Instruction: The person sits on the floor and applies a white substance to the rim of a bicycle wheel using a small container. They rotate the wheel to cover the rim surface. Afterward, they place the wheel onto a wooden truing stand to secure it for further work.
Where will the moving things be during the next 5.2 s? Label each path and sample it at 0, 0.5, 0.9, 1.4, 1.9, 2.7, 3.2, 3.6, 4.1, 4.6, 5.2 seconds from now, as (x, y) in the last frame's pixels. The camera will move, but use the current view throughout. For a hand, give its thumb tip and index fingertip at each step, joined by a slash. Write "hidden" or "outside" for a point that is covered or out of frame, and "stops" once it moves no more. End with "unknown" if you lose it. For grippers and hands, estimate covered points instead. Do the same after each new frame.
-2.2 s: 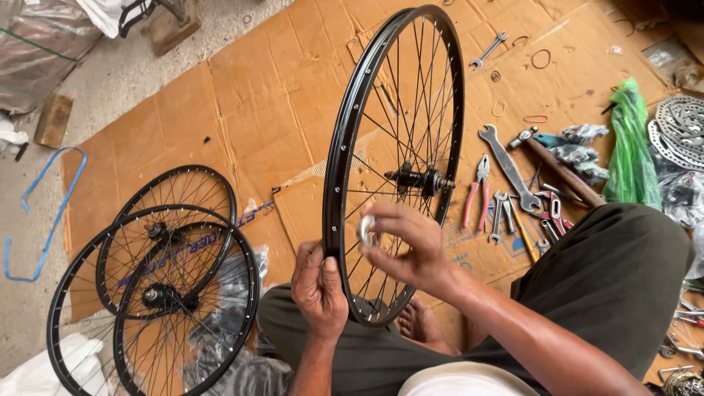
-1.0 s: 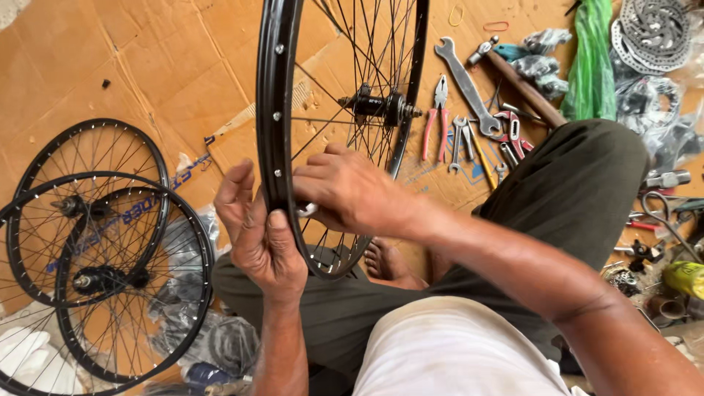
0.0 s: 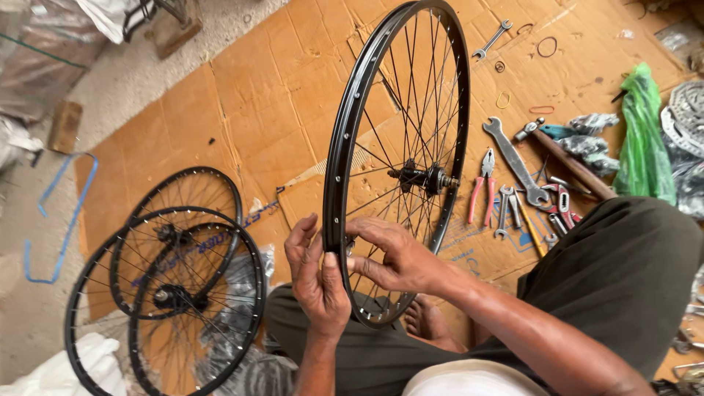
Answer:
black spoked bicycle wheel: (407, 168) (416, 173) (415, 170) (409, 173) (410, 173) (407, 172) (411, 167) (407, 169) (414, 173) (415, 174) (421, 174)
small round silver spoke wrench: (349, 244) (367, 259) (361, 256) (361, 238) (368, 247) (371, 251) (374, 235) (386, 209) (381, 225) (376, 241) (377, 244)
left hand: (328, 254)/(330, 227) (349, 263)/(343, 255) (340, 259)/(339, 229) (336, 268)/(342, 255) (347, 260)/(346, 234) (355, 256)/(353, 250) (350, 267)/(332, 243) (345, 238)/(339, 215) (353, 240)/(340, 223) (356, 243)/(351, 232) (359, 246)/(358, 220)
right hand: (347, 259)/(343, 235) (372, 270)/(362, 247) (347, 261)/(353, 241) (356, 258)/(349, 233) (367, 259)/(365, 245) (379, 263)/(358, 233) (372, 250)/(363, 232) (374, 226)/(379, 205) (368, 253)/(363, 218) (381, 258)/(373, 232) (377, 259)/(365, 231)

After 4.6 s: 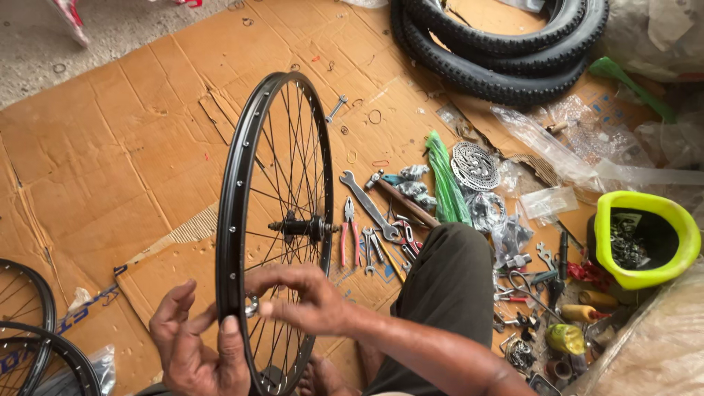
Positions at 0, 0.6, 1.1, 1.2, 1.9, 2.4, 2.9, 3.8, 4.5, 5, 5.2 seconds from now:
small round silver spoke wrench: (252, 307) (254, 310) (240, 276) (241, 276) (249, 304) (251, 319) (243, 288) hidden (244, 319) (238, 325) (240, 301)
left hand: (230, 315)/(222, 303) (233, 318)/(230, 288) (221, 333)/(217, 304) (223, 327)/(216, 298) (230, 320)/(224, 295) (232, 326)/(233, 314) (223, 334)/(242, 326) (232, 316)/(217, 292) (224, 325)/(223, 291) (216, 328)/(218, 317) (211, 342)/(192, 309)
right hand: (260, 324)/(247, 297) (255, 326)/(238, 299) (243, 289)/(235, 266) (238, 288)/(237, 271) (246, 317)/(247, 293) (257, 336)/(248, 313) (247, 308)/(244, 283) (242, 320)/(248, 304) (239, 331)/(236, 311) (242, 332)/(221, 334) (237, 321)/(235, 307)

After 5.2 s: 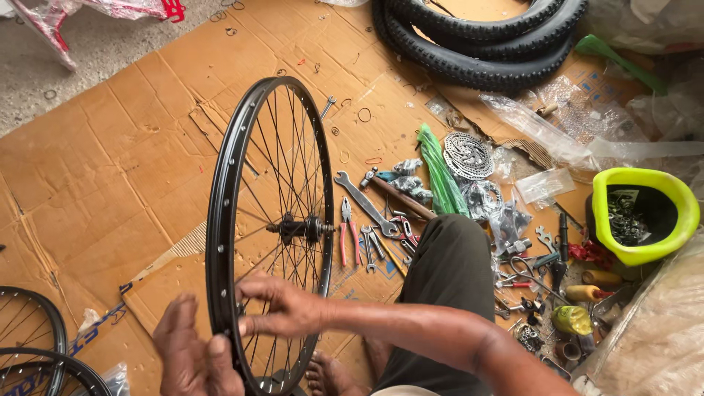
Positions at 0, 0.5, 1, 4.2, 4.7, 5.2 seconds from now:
black spoked bicycle wheel: (279, 232) (274, 234) (278, 232) (276, 235) (294, 222) (292, 224)
small round silver spoke wrench: (240, 308) (247, 316) (256, 320) hidden (234, 318) (262, 302)
left hand: (212, 351)/(193, 320) (220, 339)/(212, 312) (232, 336)/(235, 305) unknown
right hand: (238, 328)/(235, 315) (253, 342)/(247, 309) (248, 333)/(250, 312) (200, 339)/(183, 317) (259, 327)/(246, 310) (255, 327)/(244, 299)

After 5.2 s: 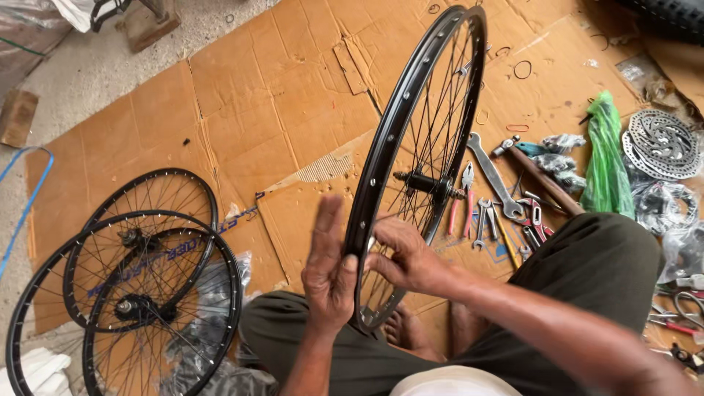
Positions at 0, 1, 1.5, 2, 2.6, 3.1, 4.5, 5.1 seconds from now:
black spoked bicycle wheel: (420, 176) (404, 185) (399, 194) (408, 192) (409, 181) (402, 182) (395, 187) (401, 188)
small round silver spoke wrench: (371, 243) (348, 251) (343, 268) (363, 260) (356, 234) hidden (406, 214) hidden
left hand: (350, 260)/(341, 224) (329, 261)/(330, 231) (329, 277)/(328, 249) (332, 281)/(330, 249) (338, 254)/(335, 223) (356, 250)/(357, 228) (367, 243)/(363, 208) (386, 246)/(375, 229)
right hand: (359, 263)/(355, 235) (349, 276)/(339, 260) (353, 284)/(350, 263) (342, 280)/(343, 252) (355, 239)/(347, 225) (378, 245)/(360, 224) (407, 220)/(395, 205) (416, 235)/(420, 222)

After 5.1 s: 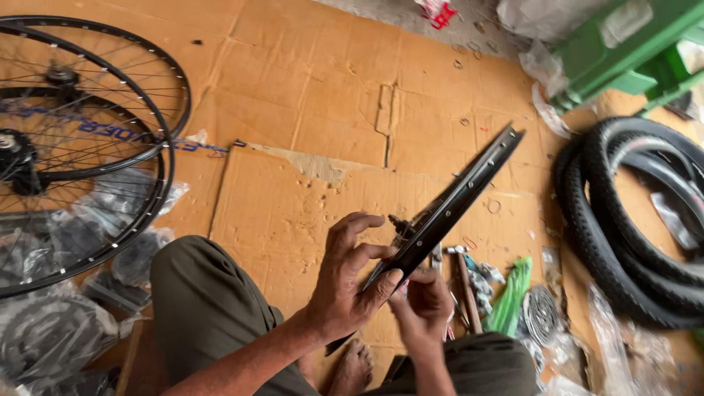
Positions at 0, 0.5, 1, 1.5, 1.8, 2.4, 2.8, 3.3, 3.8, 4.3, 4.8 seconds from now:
left hand: (397, 275)/(393, 255) (385, 273)/(385, 254) (384, 261)/(388, 243) (395, 262)/(410, 228) (402, 262)/(412, 232) (399, 273)/(403, 249) (405, 268)/(420, 238) (387, 271)/(385, 260) (410, 262)/(402, 221) (362, 265)/(375, 239) (400, 279)/(414, 245)
right hand: (398, 280)/(404, 271) (365, 279)/(367, 259) (401, 249)/(398, 241) (410, 245)/(396, 239) (411, 250)/(419, 240) (389, 271)/(382, 246) (393, 265)/(389, 250) (380, 274)/(370, 251) (403, 255)/(418, 244) (403, 253)/(405, 244) (412, 266)/(403, 254)

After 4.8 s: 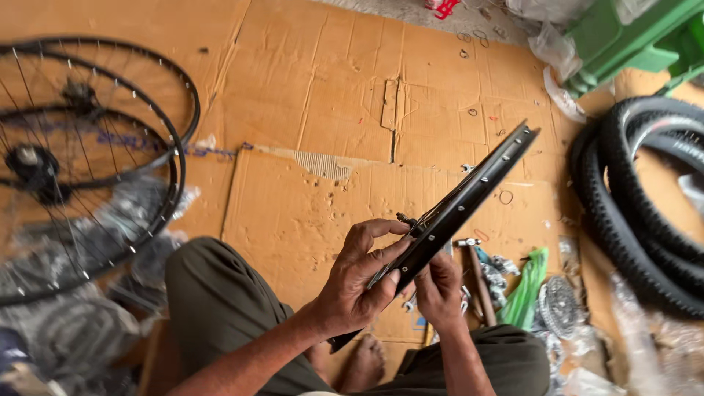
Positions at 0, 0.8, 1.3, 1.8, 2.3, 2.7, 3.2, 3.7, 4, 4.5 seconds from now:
black spoked bicycle wheel: (432, 236) (445, 232) (438, 237) (386, 226) (385, 228) (405, 228) (407, 216) (405, 217) (398, 210) (213, 95)
small round silver spoke wrench: hidden hidden hidden (438, 248) hidden hidden hidden hidden hidden (377, 204)
left hand: (397, 272)/(410, 239) (405, 267)/(423, 244) (398, 268)/(407, 249) (361, 222)/(372, 221) (372, 242)/(374, 203) (401, 200)/(377, 212) (397, 181)/(387, 176) (396, 184)/(383, 175) (403, 233)/(376, 173) (147, 33)/(132, 32)
right hand: (415, 260)/(407, 248) (436, 259)/(428, 253) (422, 258)/(428, 246) (436, 257)/(440, 238) (393, 255)/(405, 224) (424, 215)/(425, 213) (451, 209)/(449, 200) (420, 210)/(428, 201) (409, 193)/(409, 194) (362, 202)/(369, 201)

